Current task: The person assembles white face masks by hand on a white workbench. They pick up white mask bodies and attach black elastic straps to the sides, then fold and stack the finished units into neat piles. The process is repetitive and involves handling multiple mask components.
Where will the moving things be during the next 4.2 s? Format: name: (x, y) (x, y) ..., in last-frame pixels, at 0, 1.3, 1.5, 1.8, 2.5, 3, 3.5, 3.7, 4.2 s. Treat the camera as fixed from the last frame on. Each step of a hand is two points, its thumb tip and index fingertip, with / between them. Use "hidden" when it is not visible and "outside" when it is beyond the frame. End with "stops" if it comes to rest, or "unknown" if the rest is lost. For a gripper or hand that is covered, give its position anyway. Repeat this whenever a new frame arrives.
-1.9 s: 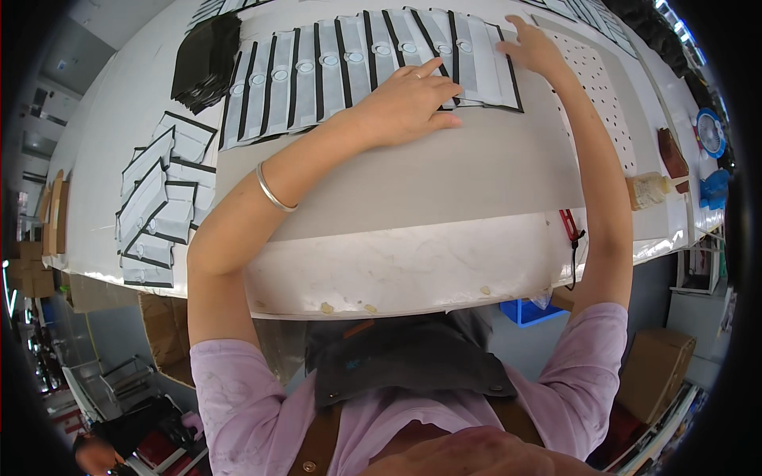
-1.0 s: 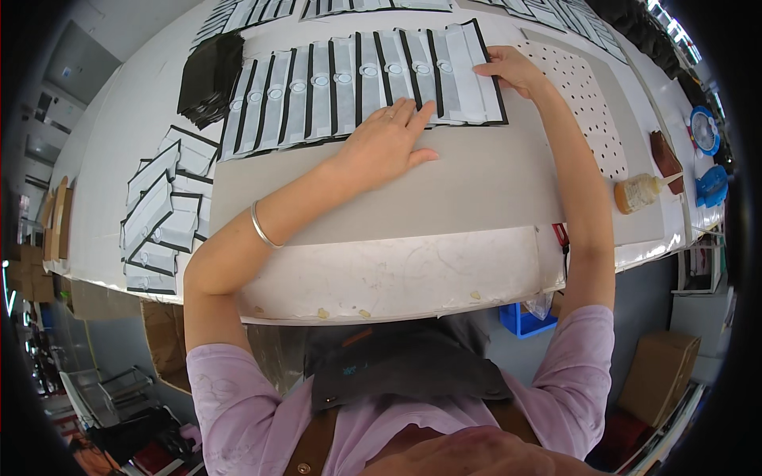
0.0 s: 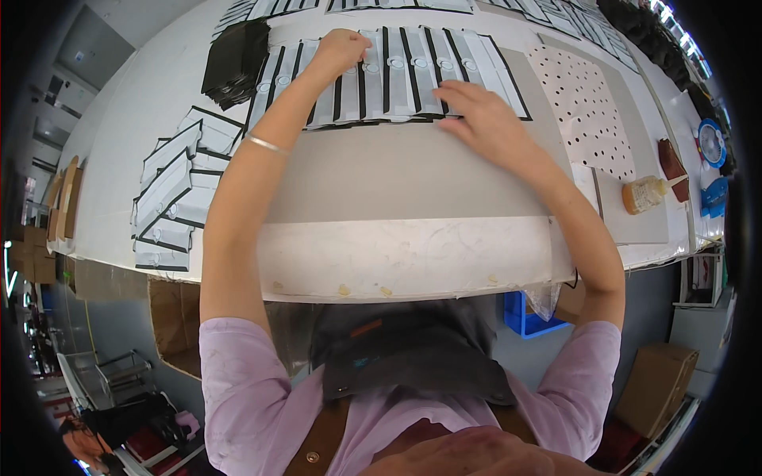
gray cardboard sheet carrying a row of white pieces: (399, 143) (399, 143) (399, 143) (386, 140) (388, 79) (393, 73) (357, 86) stops
left hand: (372, 45)/(363, 53) (359, 151)/(355, 111) (347, 177)/(341, 125) (350, 198)/(342, 142) (357, 120)/(350, 83) (317, 186)/(311, 144) (185, 214)/(151, 200) (187, 217)/(150, 203) (189, 216)/(143, 204)
right hand: (448, 122)/(443, 90) (459, 112)/(473, 101) (478, 108)/(489, 90) (490, 187)/(493, 153) (485, 116)/(485, 96) (493, 120)/(488, 109) (223, 155)/(218, 120) (191, 144)/(208, 109) (160, 148)/(158, 111)

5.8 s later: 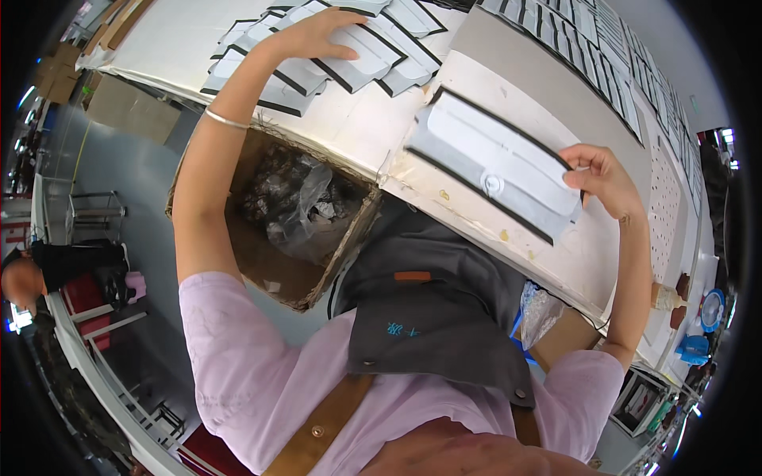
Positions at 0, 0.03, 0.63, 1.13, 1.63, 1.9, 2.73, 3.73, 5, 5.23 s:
white black-edged mask piece: (494, 164) (495, 170) (486, 182) stops
white black-edged mask piece: hidden hidden (350, 40) (521, 93) (507, 125) (501, 131) stops
white black-edged mask piece: hidden hidden hidden hidden (348, 12) (350, 7) outside (519, 81) (514, 87) (514, 87)
white black-edged mask piece: (399, 59) (399, 59) (399, 59) (399, 59) (399, 59) (399, 59) (399, 59) (402, 25) (537, 42) (529, 54)
left hand: (347, 49)/(362, 19) (348, 47)/(364, 19) (363, 24)/(355, 11) (318, 18)/outside (330, 13)/(325, 4) (316, 9)/(316, 2) (406, 71)/(408, 38) (381, 13)/(378, 5) outside (472, 16)/(463, 2)
right hand: (563, 175)/(555, 155) (563, 178)/(555, 160) (396, 44)/(403, 10) (581, 106)/(579, 94) (560, 144)/(559, 132) (575, 110)/(577, 78) outside (557, 96)/(546, 76) (570, 67)/(571, 69) (564, 79)/(567, 77)

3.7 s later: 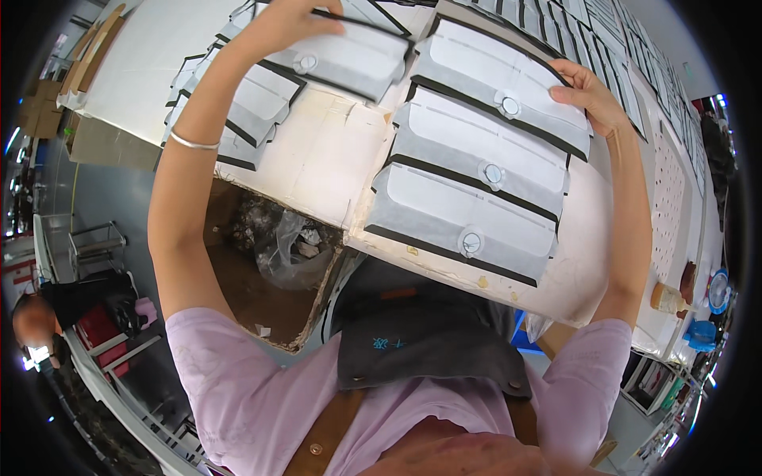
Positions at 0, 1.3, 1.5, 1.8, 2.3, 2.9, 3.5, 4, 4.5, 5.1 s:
white black-edged mask piece: (337, 56) (518, 39) (510, 52) (502, 53) stops
white black-edged mask piece: (375, 14) (375, 14) (375, 14) (375, 14) (375, 14) outside (514, 16) (504, 22) stops
white black-edged mask piece: hidden hidden hidden hidden hidden (309, 12) (309, 12) (309, 12) (309, 12) (299, 37)
left hand: (332, 25)/(327, 15) outside (441, 9)/outside (430, 18)/outside (312, 47)/(285, 22) (299, 45)/(285, 24) (296, 46)/(285, 24) (293, 47)/(282, 24) (264, 37)/(257, 21) (285, 92)/(248, 70)
right hand: (549, 96)/(535, 71) (563, 59)/(564, 59) (556, 72)/(559, 68) (551, 76)/(565, 52) (387, 31)/(392, 6) outside (535, 24)/(527, 11) (523, 32)/(514, 12) (395, 6)/outside (292, 49)/(323, 15)

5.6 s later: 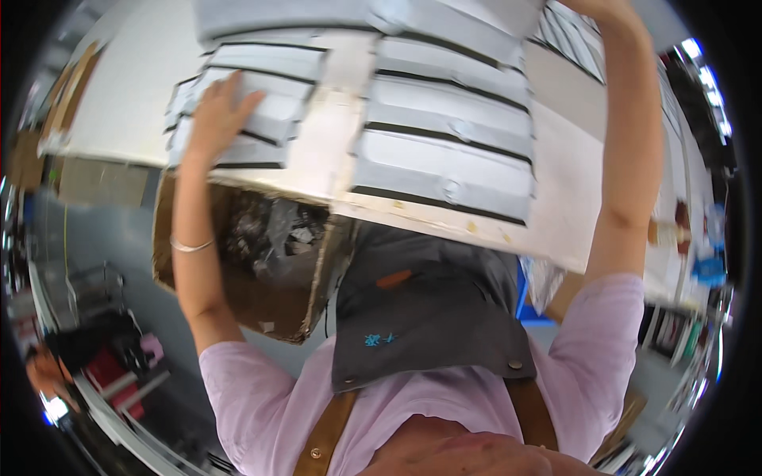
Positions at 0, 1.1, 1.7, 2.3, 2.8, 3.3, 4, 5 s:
white black-edged mask piece: (363, 14) (577, 226) stops
white black-edged mask piece: (264, 62) (465, 120) (583, 171) (554, 159) (551, 162) (572, 170) stops
white black-edged mask piece: (250, 101) (250, 101) (250, 101) (250, 101) (250, 101) (250, 101) (244, 61) (620, 110)
white black-edged mask piece: hidden hidden (208, 140) (208, 140) (208, 140) (208, 140) (233, 136) (110, 148)
left hand: (251, 100)/(226, 76) (505, 82)/(511, 62) (476, 183)/(489, 121) (468, 193)/(484, 129) (507, 237)/(536, 177) (344, 135)/(339, 80) (221, 132)/(215, 104) (72, 165)/(64, 154)
right hand: outside (582, 181)/(589, 123) (625, 187)/(624, 171) (596, 170)/(595, 152) (593, 172)/(592, 154) (555, 122)/(548, 98) (261, 62)/(263, 47) (647, 121)/(651, 109)

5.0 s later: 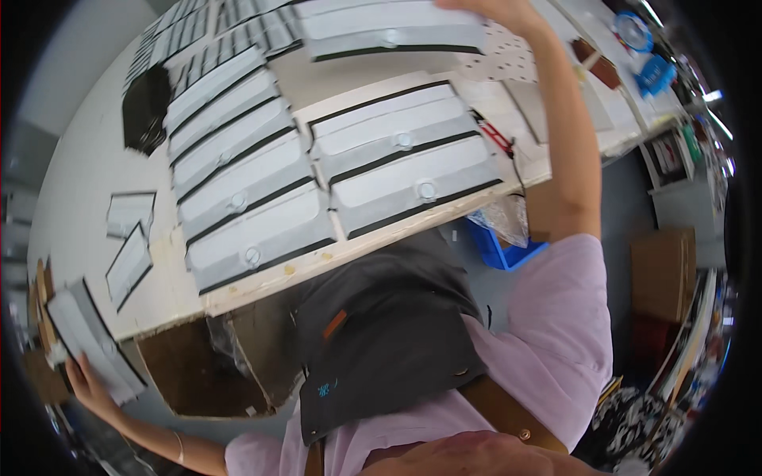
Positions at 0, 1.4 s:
white black-edged mask piece: (393, 26) (370, 84)
white black-edged mask piece: (95, 339) (230, 139)
left hand: (79, 362)/(70, 357) (188, 143)/(183, 131)
right hand: (435, 4)/outside (358, 53)/(342, 28)

